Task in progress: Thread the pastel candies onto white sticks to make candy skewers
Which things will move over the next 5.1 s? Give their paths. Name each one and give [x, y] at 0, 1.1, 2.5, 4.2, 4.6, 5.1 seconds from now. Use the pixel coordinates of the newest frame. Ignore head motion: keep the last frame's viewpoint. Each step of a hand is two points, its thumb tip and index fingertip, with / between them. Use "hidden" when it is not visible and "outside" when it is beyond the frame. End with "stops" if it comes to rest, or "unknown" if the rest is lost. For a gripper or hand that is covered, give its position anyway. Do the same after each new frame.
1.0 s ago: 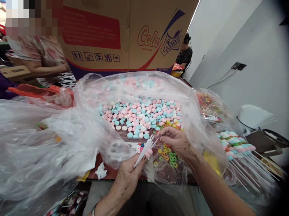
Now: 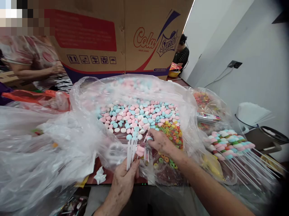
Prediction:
bunch of white sticks: [131, 154] [133, 154] [140, 153] [135, 153] [136, 152] [143, 156]
skewer with pink base candies: [140, 151] [142, 151] [145, 152] [142, 152] [143, 152] [149, 157]
pink round candy: hidden [152, 143] [152, 138] [146, 145] [147, 145] [153, 150]
blue round candy: hidden [152, 140] [153, 135] [147, 142] [148, 141] [155, 147]
left hand: [138, 160]/[137, 170] [138, 161]/[139, 171] [142, 160]/[144, 168] [139, 161]/[140, 171] [140, 161]/[138, 173] [145, 163]/[150, 166]
right hand: [149, 141]/[146, 139] [155, 141]/[152, 141] [153, 138]/[151, 132] [163, 151]/[165, 157] [164, 157]/[162, 160] [160, 142]/[161, 138]

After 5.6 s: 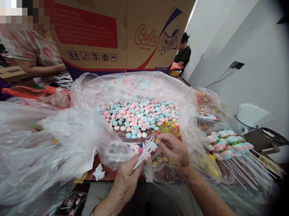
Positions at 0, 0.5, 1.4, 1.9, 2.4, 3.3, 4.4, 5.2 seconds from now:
bunch of white sticks: [143, 154] [142, 155] [127, 153] [126, 153] [126, 154] [138, 151] [136, 151] [129, 154]
skewer with pink base candies: [148, 155] [147, 155] [138, 148] [137, 149] [137, 149] [145, 151] [143, 150] [141, 150]
pink round candy: [153, 148] [151, 149] [140, 142] [140, 141] [140, 142] [148, 145] [145, 145] [144, 148]
blue round candy: [154, 145] [153, 146] [141, 138] [140, 138] [141, 138] [149, 141] [146, 142] [145, 145]
yellow ring candy: [158, 140] [154, 143] [142, 134] [141, 134] [142, 135] [151, 139] [147, 140] [146, 142]
left hand: [145, 160]/[149, 156] [143, 161]/[148, 165] [136, 157]/[137, 165] [136, 157]/[139, 162] [136, 158]/[137, 169] [141, 159]/[140, 171] [140, 158]/[141, 166] [141, 159]/[138, 171]
right hand: [160, 143]/[157, 139] [159, 146]/[152, 141] [146, 132]/[143, 129] [158, 131]/[153, 130] [151, 137]/[148, 136] [154, 133]/[151, 128] [152, 140]/[144, 133] [144, 150]/[145, 133]

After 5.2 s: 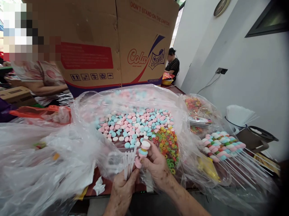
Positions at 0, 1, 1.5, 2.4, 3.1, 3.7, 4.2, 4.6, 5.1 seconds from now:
bunch of white sticks: [129, 164] [125, 160] [123, 159] [128, 159] [126, 159] [129, 159] [131, 158] stops
skewer with pink base candies: [140, 158] [219, 150] [217, 148] stops
right hand: [142, 157]/[143, 141] [228, 143]/[224, 142] [161, 136]/[154, 134] [159, 141]/[156, 142] [167, 148]/[163, 150] [166, 154]/[165, 158] [161, 153]/[162, 158] [157, 146]/[154, 146] [161, 155]/[159, 157]

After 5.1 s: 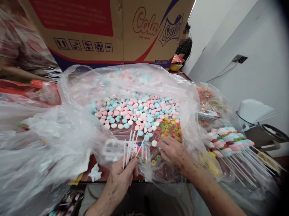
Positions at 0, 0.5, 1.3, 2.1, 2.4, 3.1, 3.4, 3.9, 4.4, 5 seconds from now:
bunch of white sticks: [130, 149] [130, 149] [139, 153] [141, 153] [139, 153] [137, 152] [136, 152] [136, 151] [136, 153] [139, 153]
white round candy: [154, 143] [154, 145] [159, 136] [157, 137] [155, 138] [148, 140] [141, 155] [142, 154] [142, 154] [145, 156]
blue round candy: hidden [155, 143] [161, 133] [159, 134] [157, 135] [151, 135] [143, 151] [143, 150] [144, 149] [146, 152]
left hand: [139, 157]/[139, 163] [139, 157]/[139, 164] [141, 161]/[138, 177] [141, 161]/[138, 175] [140, 161]/[137, 177] [138, 161]/[137, 173] [139, 161]/[137, 174] [140, 159]/[137, 172] [140, 159]/[137, 173] [141, 161]/[139, 174]
right hand: [162, 146]/[159, 148] [156, 144]/[154, 145] [160, 136]/[160, 132] [159, 136]/[157, 129] [158, 138]/[155, 131] [154, 147]/[147, 136] [153, 151]/[146, 140] [170, 142]/[169, 147] [164, 149]/[165, 153] [162, 143]/[160, 142]

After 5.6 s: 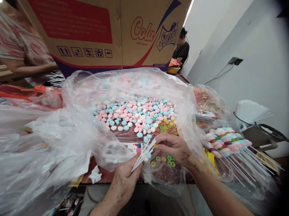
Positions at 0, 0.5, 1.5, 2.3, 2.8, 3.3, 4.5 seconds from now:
bunch of white sticks: [142, 155] [129, 152] [131, 152] [131, 153] [132, 153] [133, 153] [139, 153]
white round candy: [146, 158] [137, 154] [138, 154] [138, 154] [138, 154] [139, 154] [143, 156]
blue round candy: [148, 155] [138, 149] [140, 149] [140, 150] [140, 150] [141, 150] [145, 152]
yellow-orange ring candy: [156, 145] [140, 144] [142, 145] [142, 145] [142, 146] [144, 146] [147, 148]
blue round candy: hidden hidden [150, 152] [154, 143] [153, 143] hidden [150, 139]
blue round candy: hidden hidden [159, 144] [155, 140] hidden hidden [153, 137]
left hand: [141, 163]/[144, 170] [135, 160]/[135, 172] [135, 160]/[137, 168] [135, 160]/[135, 173] [136, 160]/[136, 174] [137, 161]/[136, 175] [140, 161]/[143, 168]
right hand: [157, 146]/[155, 144] [156, 134]/[153, 134] [161, 146]/[157, 146] [156, 142]/[151, 140] [156, 143]/[151, 143] [155, 144]/[150, 142] [154, 140]/[149, 133]

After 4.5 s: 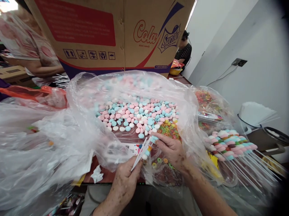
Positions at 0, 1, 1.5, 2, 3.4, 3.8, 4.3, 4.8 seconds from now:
bunch of white sticks: [140, 154] [136, 153] [135, 153] [136, 153] [140, 155] [130, 152] stops
white round candy: [144, 157] [140, 157] [139, 157] [139, 157] [141, 160] [136, 157] stops
blue round candy: [147, 153] [142, 154] [141, 153] [141, 154] [142, 156] [137, 153] stops
yellow-orange ring candy: [149, 149] [144, 150] [143, 150] [143, 150] [145, 153] [139, 149] stops
blue round candy: [152, 140] [145, 147] [144, 146] [144, 147] [146, 150] [140, 145] stops
blue round candy: [154, 138] [146, 144] [146, 143] [146, 144] [148, 148] [141, 142] stops
orange ring candy: hidden hidden hidden hidden [150, 145] [143, 138] stops
left hand: [142, 162]/[144, 169] [138, 161]/[136, 175] [138, 161]/[136, 176] [139, 161]/[136, 176] [140, 162]/[142, 169] [136, 159]/[135, 175] stops
right hand: [156, 141]/[151, 134] [167, 139]/[162, 137] [166, 140]/[163, 142] [165, 147]/[160, 146] [156, 148]/[150, 145] [154, 133]/[151, 132] [159, 137]/[157, 139] [158, 140]/[155, 143]

